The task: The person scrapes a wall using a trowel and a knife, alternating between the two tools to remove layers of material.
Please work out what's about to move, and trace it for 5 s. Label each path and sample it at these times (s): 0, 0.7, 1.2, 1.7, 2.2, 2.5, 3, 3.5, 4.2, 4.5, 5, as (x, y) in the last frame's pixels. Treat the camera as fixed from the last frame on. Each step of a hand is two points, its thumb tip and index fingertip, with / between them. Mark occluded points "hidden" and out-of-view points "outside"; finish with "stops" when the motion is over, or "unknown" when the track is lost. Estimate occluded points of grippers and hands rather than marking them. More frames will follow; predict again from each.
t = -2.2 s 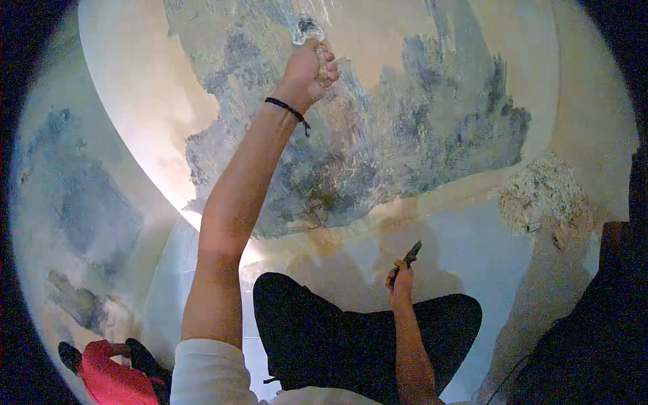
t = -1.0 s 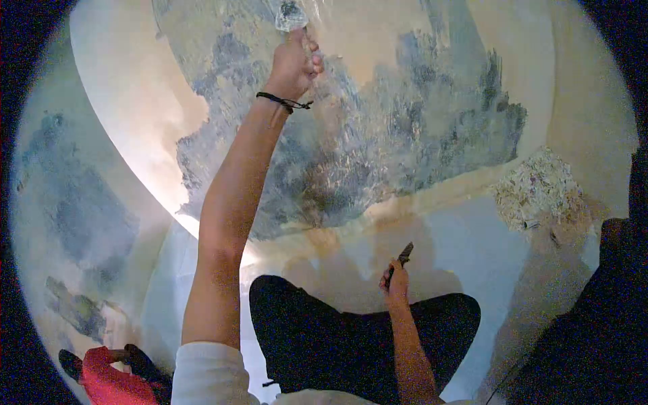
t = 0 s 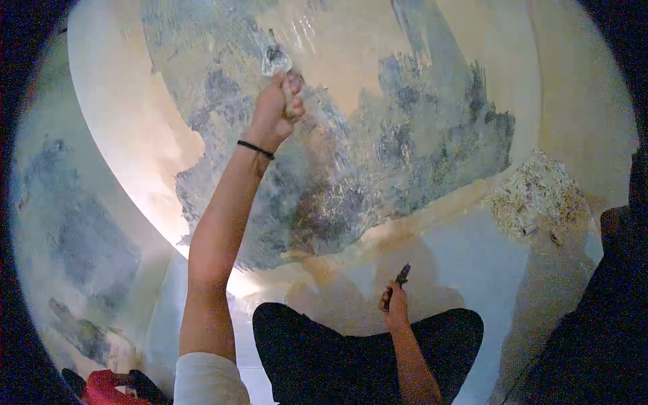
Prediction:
paint-covered metal trowel: (279, 71) (265, 33) (271, 49) (277, 53) (270, 68) (275, 51) (268, 47) (265, 23) (277, 71) (272, 41) (275, 60)
left hand: (282, 69)/(292, 77) (269, 38)/(280, 43) (275, 47)/(285, 58) (277, 51)/(288, 61) (260, 59)/(273, 62) (266, 37)/(276, 39) (268, 48)/(278, 50) (266, 21)/(275, 28) (288, 78)/(293, 83) (272, 30)/(280, 42) (268, 62)/(274, 68)
right hand: (392, 280)/(389, 288) (395, 281)/(391, 289) (397, 279)/(393, 288) (399, 279)/(394, 287) (399, 279)/(393, 287) (401, 280)/(394, 289) (405, 278)/(400, 286) (408, 280)/(401, 289) (409, 280)/(402, 287) (406, 281)/(399, 288) (404, 281)/(398, 290)

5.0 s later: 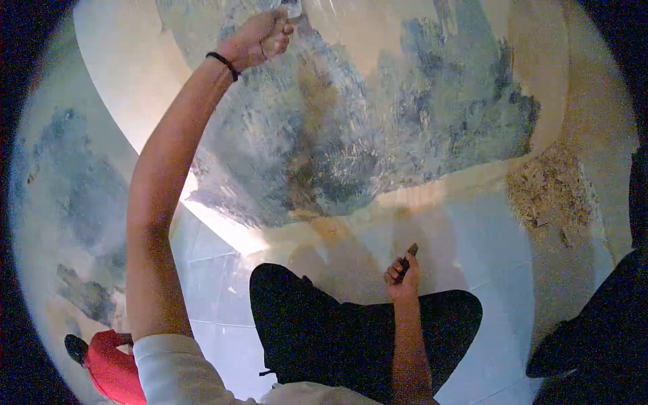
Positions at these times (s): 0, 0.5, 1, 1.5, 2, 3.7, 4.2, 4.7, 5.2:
paint-covered metal trowel: (289, 13) outside (298, 0) (291, 9) outside outside outside (298, 26) (296, 33)
left hand: (281, 15)/(286, 21) (308, 16)/(304, 19) (295, 2)/(308, 8) (294, 13)/(305, 23) outside outside (304, 1)/(308, 20) (291, 29)/(300, 43) (296, 33)/(302, 51)

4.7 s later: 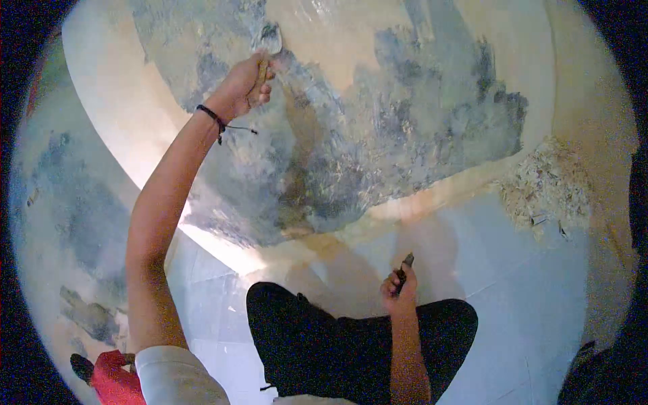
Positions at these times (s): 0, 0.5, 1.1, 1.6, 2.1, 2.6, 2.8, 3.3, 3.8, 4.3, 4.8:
paint-covered metal trowel: (267, 51) (266, 59) (266, 26) (267, 38) (262, 41) (262, 24) (310, 66) (371, 252) (340, 246) (360, 254) (351, 252)
black folding knife: (403, 272) (402, 273) (403, 272) (403, 273) (400, 273) (400, 274) (396, 272) (368, 282) (348, 288) (365, 272) (340, 267)
left hand: (261, 54)/(271, 67) (265, 59)/(273, 75) (260, 33)/(271, 49) (259, 45)/(268, 58) (259, 40)/(267, 55) (261, 30)/(273, 43) (313, 99)/(323, 110) (365, 282)/(363, 273) (344, 267)/(347, 277) (350, 272)/(358, 277) (354, 272)/(359, 274)
right hand: (406, 265)/(399, 273) (407, 265)/(398, 273) (407, 265)/(398, 273) (408, 267)/(399, 275) (404, 264)/(395, 272) (403, 266)/(395, 274) (395, 267)/(388, 272) (369, 304)/(373, 297) (355, 314)/(364, 303) (375, 286)/(381, 278) (356, 290)/(362, 280)

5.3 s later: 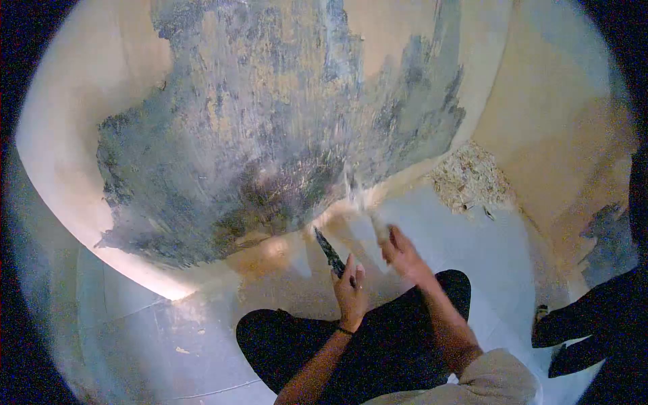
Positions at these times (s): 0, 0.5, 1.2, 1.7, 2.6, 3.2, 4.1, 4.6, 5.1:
paint-covered metal trowel: (367, 210) (372, 82) (376, 75) (374, 53) (372, 37) outside (370, 16) outside outside
left hand: (362, 269)/(353, 258) (361, 270)/(354, 257) (359, 270)/(354, 260) (359, 270)/(354, 260) (351, 269)/(348, 260) stops
right hand: (380, 243)/(386, 225) (392, 109)/(401, 91) (390, 100)/(402, 86) (388, 82)/(400, 70) (388, 62)/(400, 50) (386, 13)/(403, 5) (389, 27)/(402, 19) (384, 7)/outside outside

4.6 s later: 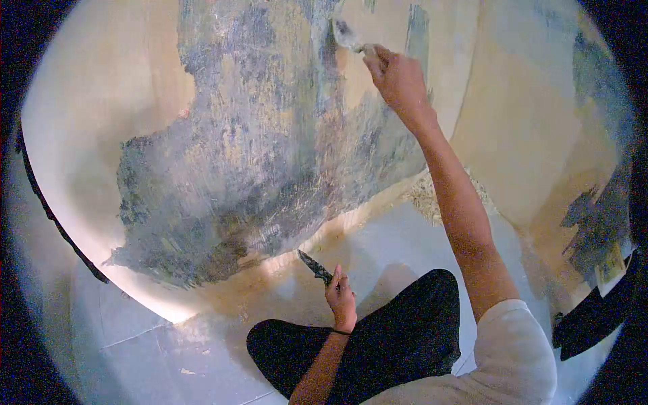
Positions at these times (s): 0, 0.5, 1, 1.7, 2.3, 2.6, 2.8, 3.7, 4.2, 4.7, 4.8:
paint-covered metal trowel: (355, 46) (351, 38) (351, 44) (362, 19) (371, 19) (373, 9) (374, 9) (377, 0) outside (377, 13) (376, 12)
left hand: (346, 277)/(342, 266) (347, 276)/(343, 267) (344, 276)/(341, 266) (341, 275)/(342, 269) (342, 277)/(346, 272) (340, 278)/(343, 274) (342, 275)/(344, 278) (341, 274)/(339, 285) stops
right hand: (366, 58)/(374, 48) (364, 49)/(372, 43) (361, 44)/(372, 44) (370, 22)/(381, 23) (382, 23)/(390, 20) (378, 15)/(387, 21) (378, 12)/(389, 15) outside/(394, 1) (385, 1)/(395, 3) (385, 14)/(393, 11) (388, 16)/(396, 13)

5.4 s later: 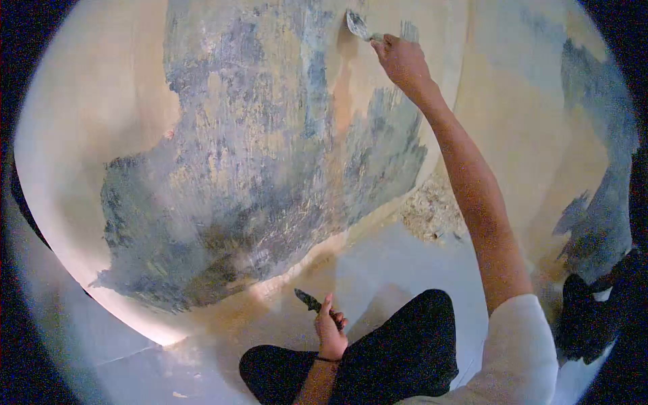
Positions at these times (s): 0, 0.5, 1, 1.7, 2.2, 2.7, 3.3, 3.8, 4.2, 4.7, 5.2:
paint-covered metal trowel: (368, 35) (373, 38) (360, 135) (348, 131) (350, 131) (347, 129) (352, 122) (351, 130) (351, 128) (353, 121) (351, 120)
black folding knife: (317, 306) (315, 305) (317, 304) (315, 297) (316, 299) (313, 296) (312, 297) (304, 297) stops
left hand: (330, 300)/(333, 304) (329, 297)/(333, 302) (330, 299)/(336, 301) (329, 294)/(334, 296) (329, 297)/(334, 293) (329, 296)/(334, 295) (327, 297)/(332, 293) (313, 300)/(323, 290) (302, 307)/(319, 290) (309, 303)/(323, 290) (308, 303)/(320, 291)
right hand: (374, 38)/(385, 42) (381, 47)/(389, 46) (371, 150)/(378, 138) (358, 152)/(369, 140) (358, 149)/(369, 136) (356, 147)/(367, 135) (360, 141)/(369, 129) (360, 146)/(371, 133) (359, 142)/(369, 130) (363, 135)/(371, 122) (358, 134)/(369, 122)

